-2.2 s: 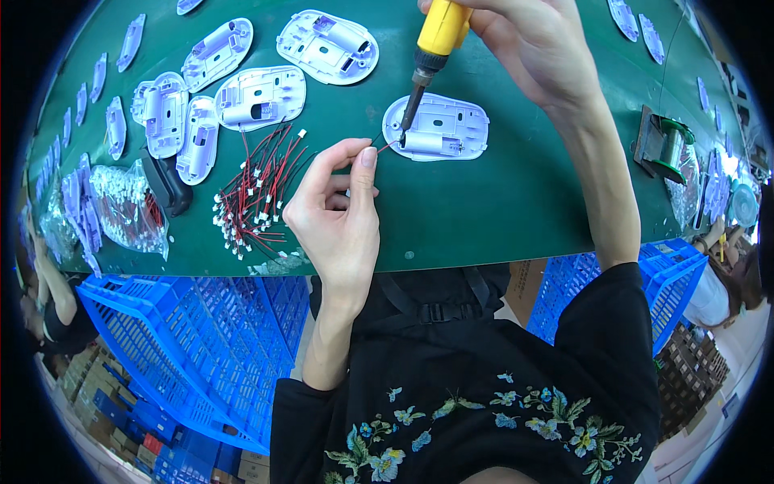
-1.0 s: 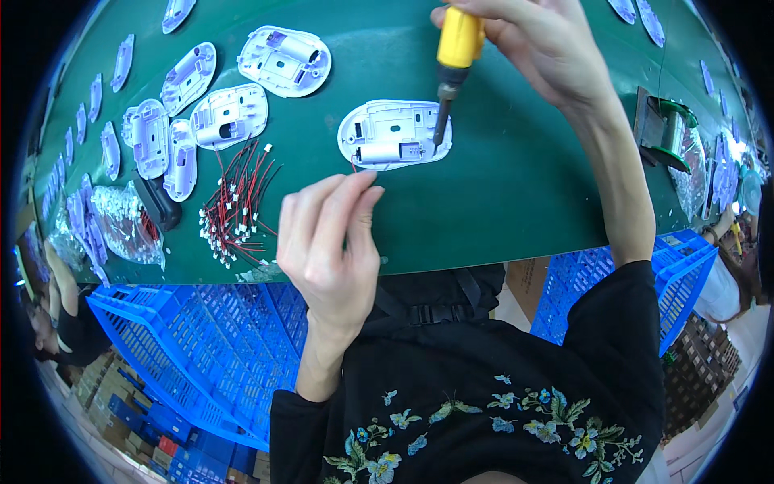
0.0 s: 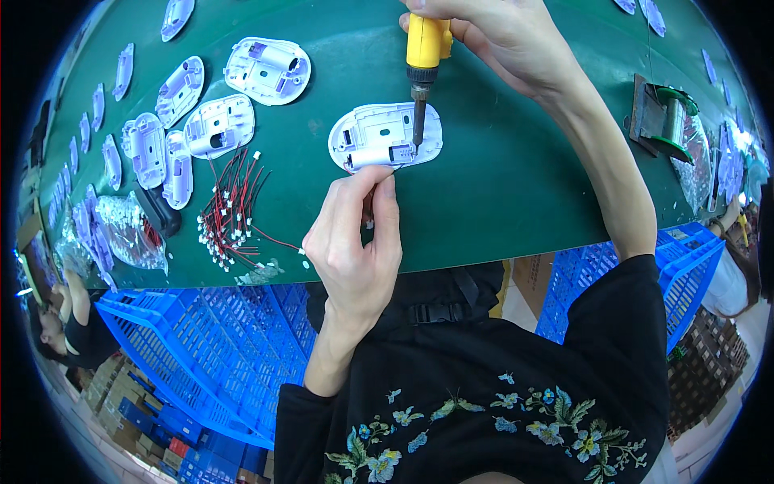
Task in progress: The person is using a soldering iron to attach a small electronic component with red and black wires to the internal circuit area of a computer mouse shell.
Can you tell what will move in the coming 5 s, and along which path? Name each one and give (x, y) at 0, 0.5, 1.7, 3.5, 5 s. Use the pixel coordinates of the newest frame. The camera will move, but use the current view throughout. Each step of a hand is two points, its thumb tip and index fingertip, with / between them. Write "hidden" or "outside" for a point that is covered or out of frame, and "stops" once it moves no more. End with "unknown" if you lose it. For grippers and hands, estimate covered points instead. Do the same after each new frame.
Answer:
left hand: (381, 181)/(379, 167) (391, 176)/(387, 165) (396, 178)/(393, 164) (181, 330)/(178, 325) outside

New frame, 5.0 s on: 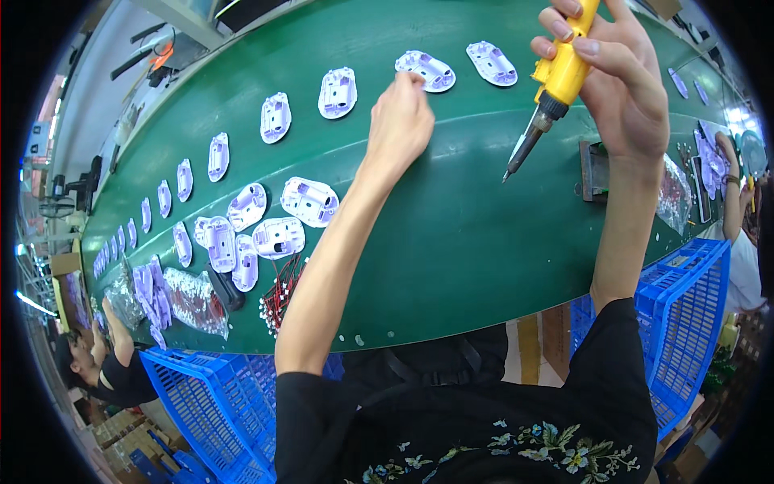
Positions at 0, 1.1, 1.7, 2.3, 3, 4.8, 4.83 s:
yellow soldering iron: (559, 92) (382, 192) (369, 190) (370, 193) (370, 194) (362, 199) (362, 199)
white mouse shell: (426, 71) (399, 241) stops
red and black wire lead: hidden (367, 287) (374, 271) (372, 267) stops
left hand: (426, 89)/(417, 84) (360, 285)/(359, 277) (372, 277)/(372, 276) (371, 272)/(372, 273) stops
right hand: (585, 51)/outside (365, 175)/(362, 67) (344, 173)/(342, 93) (347, 168)/(346, 94) (346, 169)/(345, 92) (340, 169)/(336, 73) (339, 170)/(335, 75)

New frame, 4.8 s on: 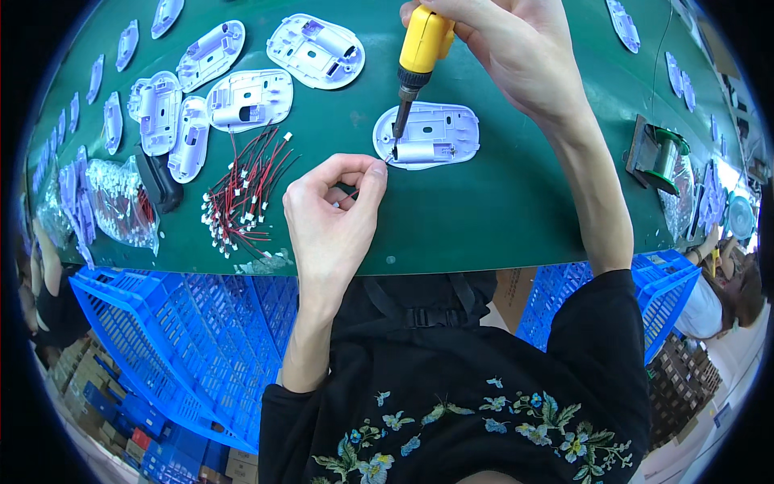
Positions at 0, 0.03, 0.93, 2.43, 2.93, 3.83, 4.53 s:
yellow soldering iron: (418, 58) (419, 59) (494, 62) (480, 71) (483, 68) hidden (488, 68)
red and black wire lead: (386, 161) (386, 161) (373, 167) (438, 190) (438, 170) (450, 165) (449, 166)
left hand: (376, 167)/(375, 168) (375, 166)/(374, 168) (374, 166)/(368, 159) (428, 202)/(426, 182) (438, 184)/(430, 165) (444, 177)/(438, 165) (446, 176)/(438, 167)
right hand: outside outside (501, 3)/outside (481, 7)/outside (491, 8)/outside unknown

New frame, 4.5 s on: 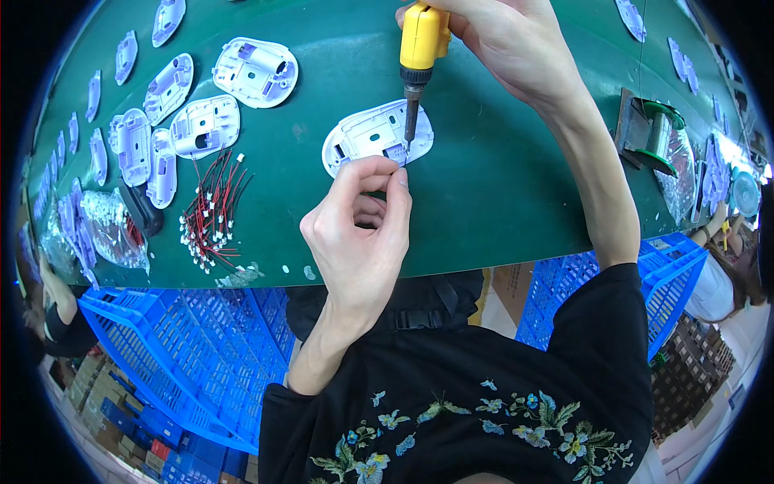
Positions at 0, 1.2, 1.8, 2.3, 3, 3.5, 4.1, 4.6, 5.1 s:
yellow soldering iron: (417, 57) hidden (432, 43) (449, 35) outside outside hidden (670, 11) outside
white mouse shell: (377, 138) (377, 138) (377, 138) (377, 138) (174, 190) hidden hidden hidden hidden
white mouse shell: hidden hidden hidden hidden outside outside outside (428, 48) (374, 123)
left hand: (399, 177)/(390, 169) (396, 171)/(390, 164) (394, 171)/(388, 164) (393, 171)/(387, 164) (177, 247)/(158, 233) (160, 316)/(156, 313) outside (395, 70)/(415, 46) (374, 155)/(383, 127)

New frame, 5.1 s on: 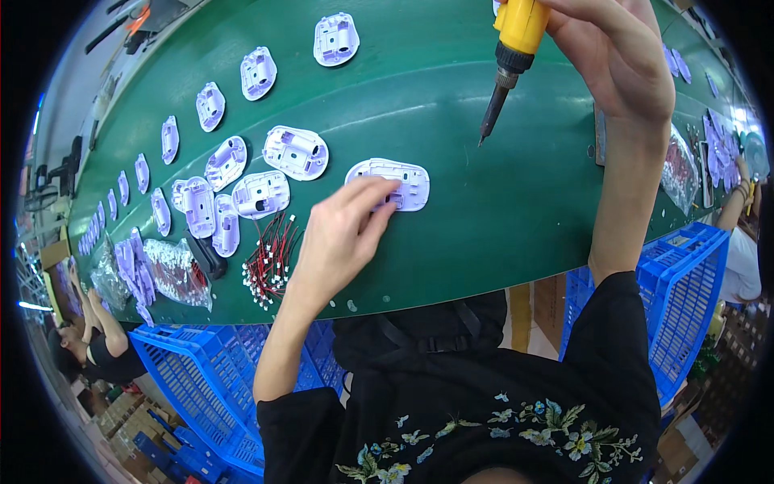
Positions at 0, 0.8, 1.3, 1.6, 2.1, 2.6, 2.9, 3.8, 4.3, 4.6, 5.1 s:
yellow soldering iron: (518, 42) (373, 126) (382, 130) (372, 141) (375, 136) (373, 138) (371, 142) (370, 144) (369, 146) (367, 148) (368, 139)
white mouse shell: (388, 185) (393, 204) stops
red and black wire lead: hidden hidden hidden (311, 239) (346, 252) (360, 235) (363, 229) stops
left hand: (392, 209)/(396, 188) (288, 253)/(275, 248) (300, 239)/(293, 237) (295, 243)/(292, 245) (338, 256)/(338, 246) (358, 244)/(357, 244) (362, 235)/(359, 236) stops

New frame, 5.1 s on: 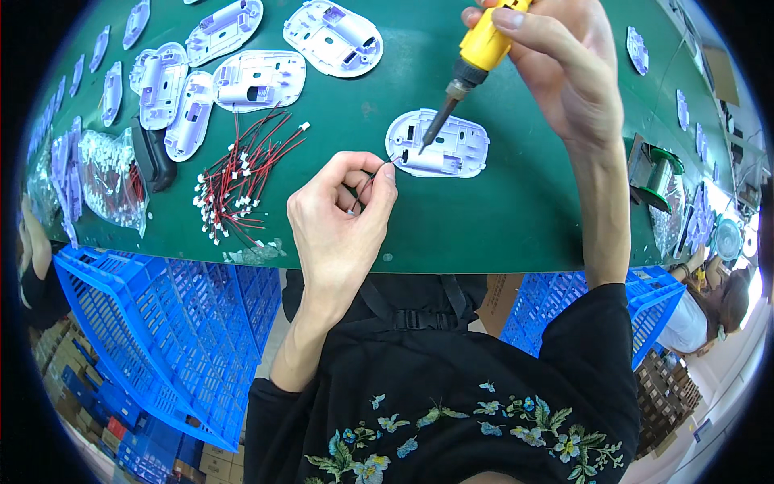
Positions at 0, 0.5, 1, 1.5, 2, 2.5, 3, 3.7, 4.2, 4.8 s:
yellow soldering iron: (479, 53) (510, 76) (490, 83) (486, 84) (482, 85) (485, 84) (488, 85) (491, 82) (484, 83) (489, 75)
red and black wire lead: (386, 163) (390, 175) (434, 180) (438, 180) (441, 179) (443, 179) (443, 178) (447, 178) (442, 179) (440, 179)
left hand: (384, 170)/(378, 170) (416, 200)/(415, 183) (433, 193)/(427, 185) stops
right hand: (495, 29)/outside (517, 32)/outside (520, 37)/outside (511, 43)/outside (493, 26)/outside (496, 24)/outside (508, 29)/outside stops

